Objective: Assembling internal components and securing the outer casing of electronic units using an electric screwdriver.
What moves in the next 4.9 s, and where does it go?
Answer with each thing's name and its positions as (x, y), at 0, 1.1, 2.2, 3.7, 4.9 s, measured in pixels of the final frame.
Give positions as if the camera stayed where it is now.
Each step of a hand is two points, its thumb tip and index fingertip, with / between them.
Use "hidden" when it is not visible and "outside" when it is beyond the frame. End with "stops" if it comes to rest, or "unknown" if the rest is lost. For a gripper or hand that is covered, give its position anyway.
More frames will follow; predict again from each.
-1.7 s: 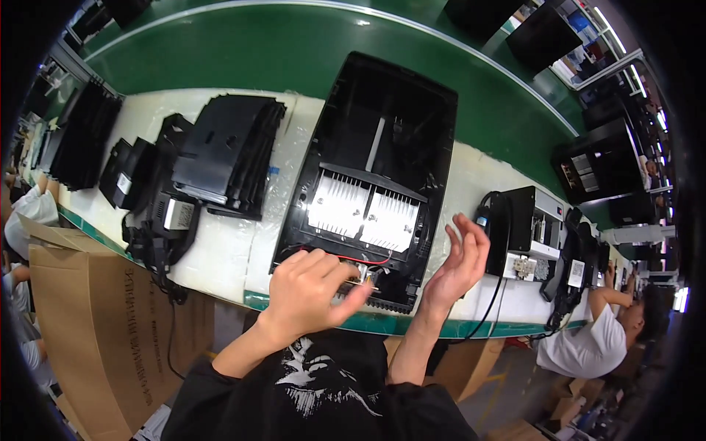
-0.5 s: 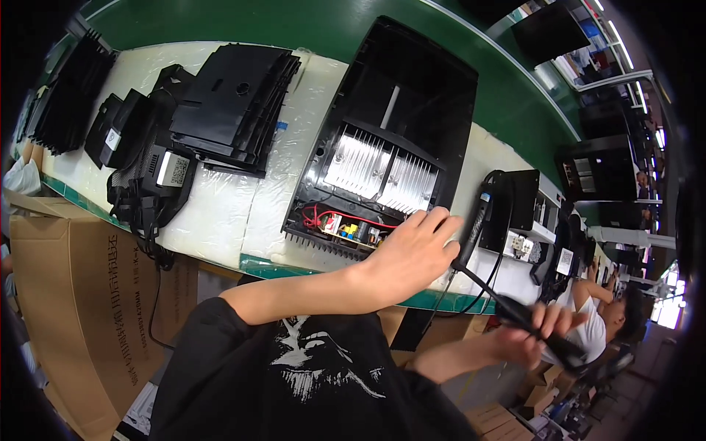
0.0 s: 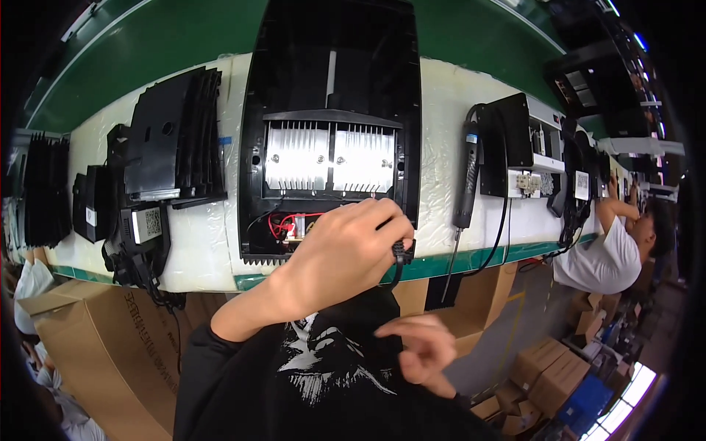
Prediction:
black housing with silver heat sinks: (331, 132) (331, 132) (338, 131) (335, 148) (335, 148)
bundled black power cord: (395, 273) (427, 252) (419, 244) (425, 272) (425, 272)
black plastic divider panel: hidden hidden hidden (408, 86) (318, 88)
left hand: (387, 241)/(399, 238) (382, 237)/(387, 230) (272, 193)/(260, 134) (278, 160)/(243, 82) (262, 145)/(252, 91)
right hand: (395, 345)/(396, 324) (413, 246)/(420, 242) (427, 230)/(414, 234) (462, 170)/(495, 135) (409, 83)/(378, 52)

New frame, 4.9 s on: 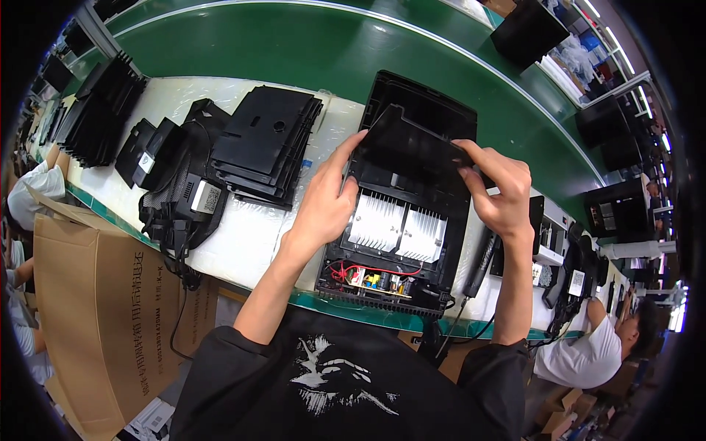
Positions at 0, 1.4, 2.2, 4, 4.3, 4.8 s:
black plastic divider panel: (410, 154) (409, 178) stops
black electric screwdriver: (482, 259) (482, 259) (561, 334) (618, 276) (602, 414) (527, 380)
left hand: (349, 180)/(357, 135) (346, 186)/(364, 148) (335, 183)/(357, 142) (340, 181)/(361, 147) (341, 182)/(364, 149) (341, 183)/(364, 152)
right hand: (471, 171)/(460, 145) (508, 251)/(518, 241) (558, 340)/(564, 311) (631, 270)/(614, 255) unknown

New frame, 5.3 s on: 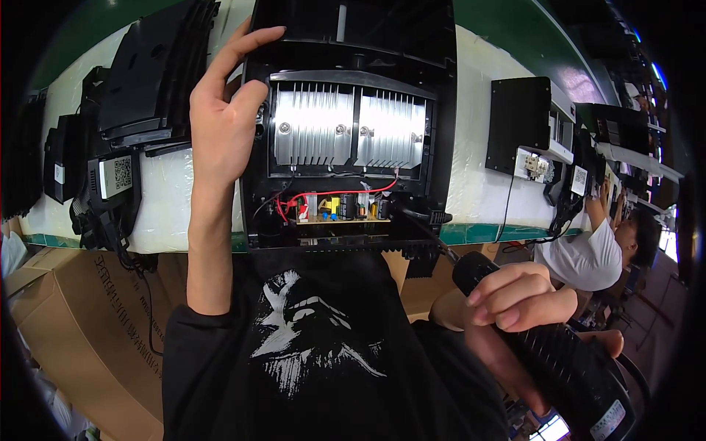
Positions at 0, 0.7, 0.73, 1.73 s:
black electric screwdriver: (543, 342) (537, 324) (536, 325) (618, 293)
left hand: (252, 86)/(276, 34) (253, 88)/(273, 34) (252, 88)/(272, 35) (247, 141)/(233, 57)
right hand: (521, 431)/(631, 339) (524, 407)/(623, 311) (522, 407)/(622, 311) (608, 334)/(619, 270)

